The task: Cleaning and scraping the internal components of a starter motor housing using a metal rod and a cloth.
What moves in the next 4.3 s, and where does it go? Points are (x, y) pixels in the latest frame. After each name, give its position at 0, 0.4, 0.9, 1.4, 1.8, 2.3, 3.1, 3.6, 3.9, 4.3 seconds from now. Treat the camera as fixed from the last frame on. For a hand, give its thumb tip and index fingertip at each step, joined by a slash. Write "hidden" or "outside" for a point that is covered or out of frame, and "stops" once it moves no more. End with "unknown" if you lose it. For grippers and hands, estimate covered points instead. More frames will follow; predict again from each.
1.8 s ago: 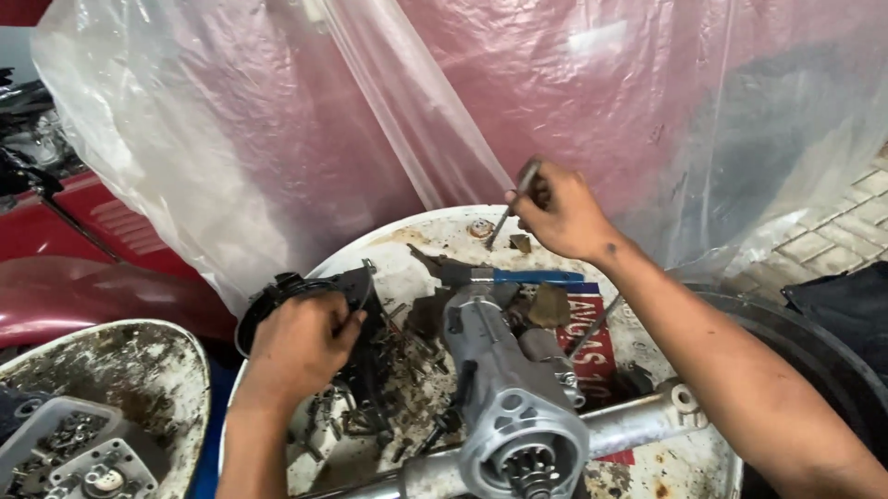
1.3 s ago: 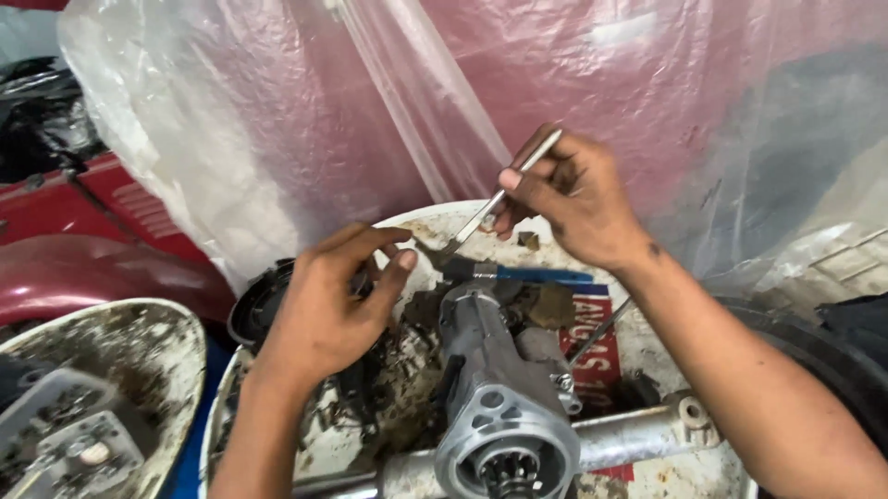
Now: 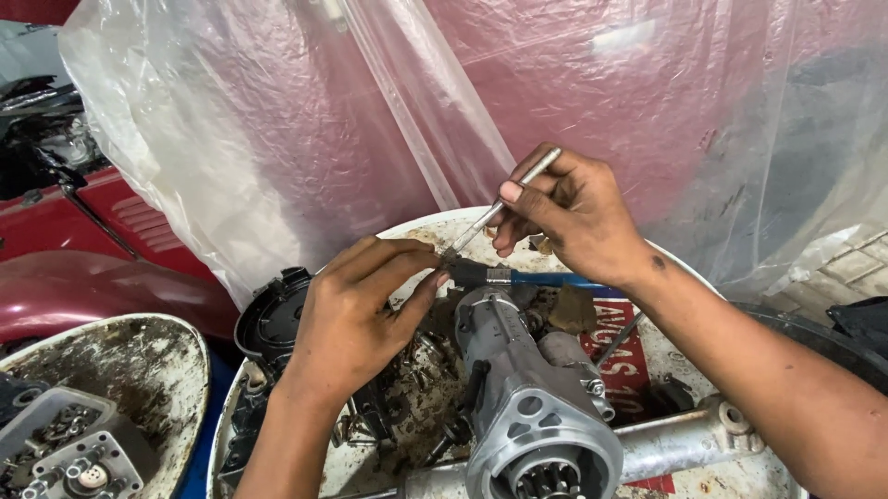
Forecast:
thin metal rod: (502, 202) (507, 199) (508, 202) (510, 203) (508, 207) (504, 213) (510, 204) (628, 211) outside outside
left hand: (441, 277)/(440, 262) (446, 274)/(449, 260) (428, 259)/(436, 261) (422, 262)/(431, 284) (456, 296)/(462, 247) (452, 305)/(458, 278) (456, 291)/(465, 271) (500, 323)/(502, 271) (536, 398)/(567, 343) (568, 399)/(581, 431)
right hand: (506, 195)/(508, 195) (508, 192)/(513, 192) (510, 192)/(512, 195) (512, 187)/(510, 194) (507, 193)/(504, 200) (502, 200)/(502, 204) (506, 190)/(509, 199) (590, 224)/(578, 204) outside outside

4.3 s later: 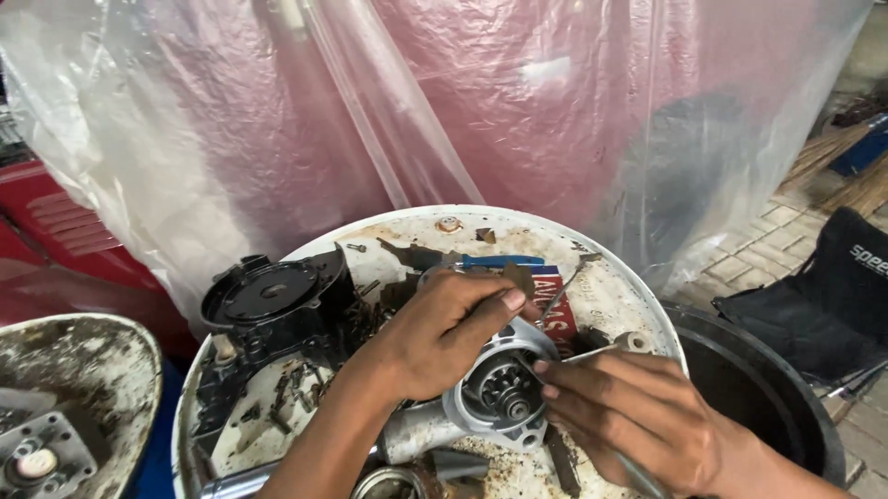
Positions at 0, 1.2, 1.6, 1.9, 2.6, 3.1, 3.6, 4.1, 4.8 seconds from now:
thin metal rod: (624, 463) (637, 471) (629, 496) outside (625, 488) (634, 479) outside outside (644, 495)
right hand: (542, 415)/(544, 396) (571, 429)/(544, 404) (584, 459)/(553, 411) (552, 415)/(545, 417) (522, 418)/(532, 425) (595, 428)/(557, 410) (599, 463)/(557, 432) (577, 464)/(554, 437) (561, 448)/(550, 432)

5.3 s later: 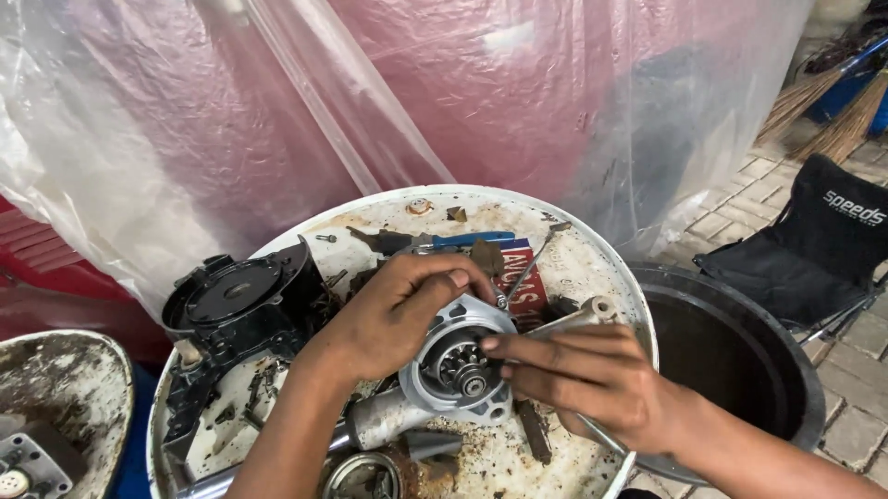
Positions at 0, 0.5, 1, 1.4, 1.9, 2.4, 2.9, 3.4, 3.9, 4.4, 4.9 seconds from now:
thin metal rod: (594, 427) (606, 455) (619, 485) (637, 392) (606, 431) (570, 463) (575, 464) (582, 464) (554, 485) (559, 491) (572, 480)
right hand: (520, 390)/(507, 378) (521, 412)/(504, 386) (511, 441)/(515, 418) (574, 397)/(559, 378) (559, 421)/(547, 386) (517, 428)/(530, 432) (513, 436)/(529, 454) (514, 436)/(540, 440) (505, 453)/(522, 458) (496, 436)/(521, 441) (509, 423)/(532, 432)

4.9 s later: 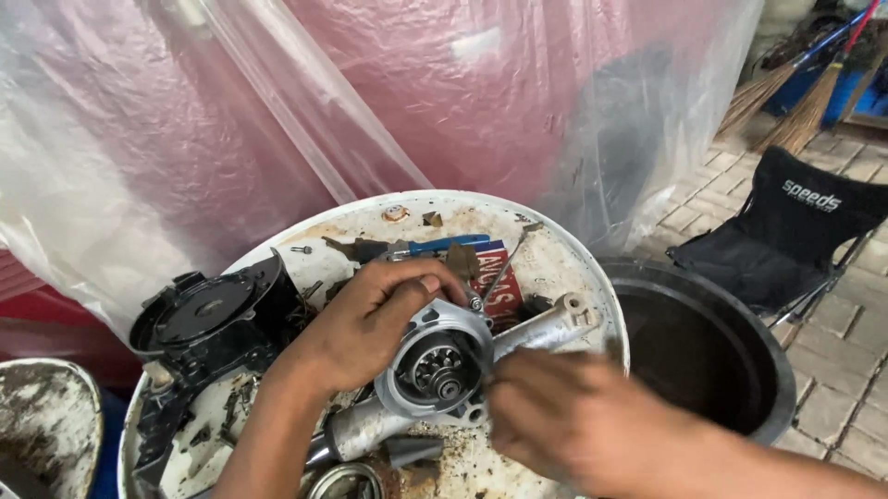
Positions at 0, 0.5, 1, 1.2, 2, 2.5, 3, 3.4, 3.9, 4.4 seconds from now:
thin metal rod: (550, 475) (562, 463) (557, 462) (555, 462) (548, 460) (551, 449) (549, 445) (615, 427) (562, 439) (557, 426)
right hand: (487, 424)/(510, 430) (497, 413)/(520, 430) (488, 415)/(520, 426) (480, 445)/(515, 460) (508, 413)/(517, 432) (528, 422)/(522, 454) (488, 428)/(520, 438) (566, 403)/(580, 416) (511, 423)/(533, 420) (493, 401)/(508, 403)

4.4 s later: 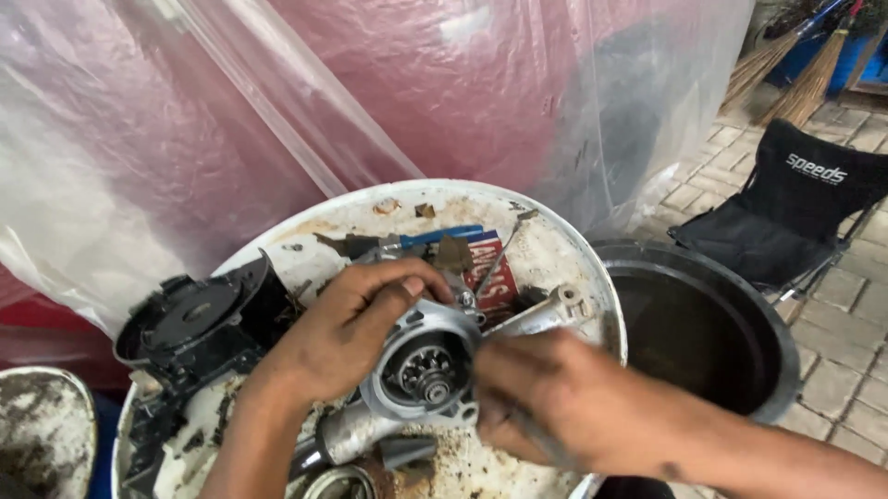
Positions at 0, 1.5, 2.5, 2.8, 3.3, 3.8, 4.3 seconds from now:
thin metal rod: (538, 437) (578, 496) (566, 452) (559, 454) (564, 438) (505, 469) outside
left hand: (419, 281)/(451, 311) (414, 281)/(447, 312) (411, 276)/(443, 312) (415, 275)/(445, 308) (414, 277)/(445, 310) (410, 277)/(442, 315) (390, 286)/(427, 318)
right hand: (472, 411)/(487, 413) (488, 425)/(503, 427) (493, 381)/(473, 386) (507, 385)/(487, 394) (469, 387)/(463, 380) (447, 392)/(447, 411) (384, 432)/(377, 429)

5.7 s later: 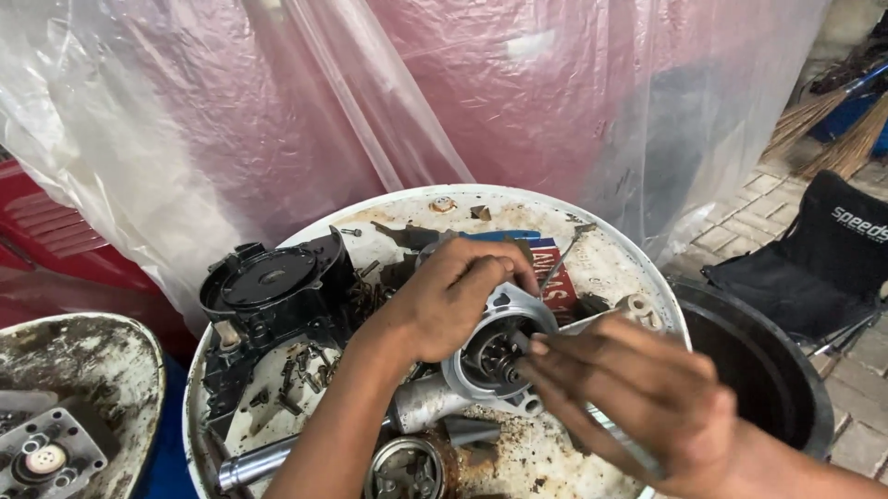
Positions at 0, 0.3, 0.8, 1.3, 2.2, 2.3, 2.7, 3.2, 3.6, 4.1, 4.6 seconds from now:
thin metal rod: (597, 416) (566, 440) (574, 422) (559, 437) (613, 432) (608, 467) (641, 473) (648, 450) (611, 428) (541, 466) (627, 437)
right hand: (520, 384)/(527, 369) (481, 400)/(480, 377) (518, 394)/(491, 392) (476, 401)/(479, 377) (550, 374)/(523, 348) (540, 402)/(530, 377) (540, 408)/(533, 389) (552, 379)/(531, 373) (536, 372)/(521, 357) (490, 382)/(485, 385) (560, 395)/(538, 367)

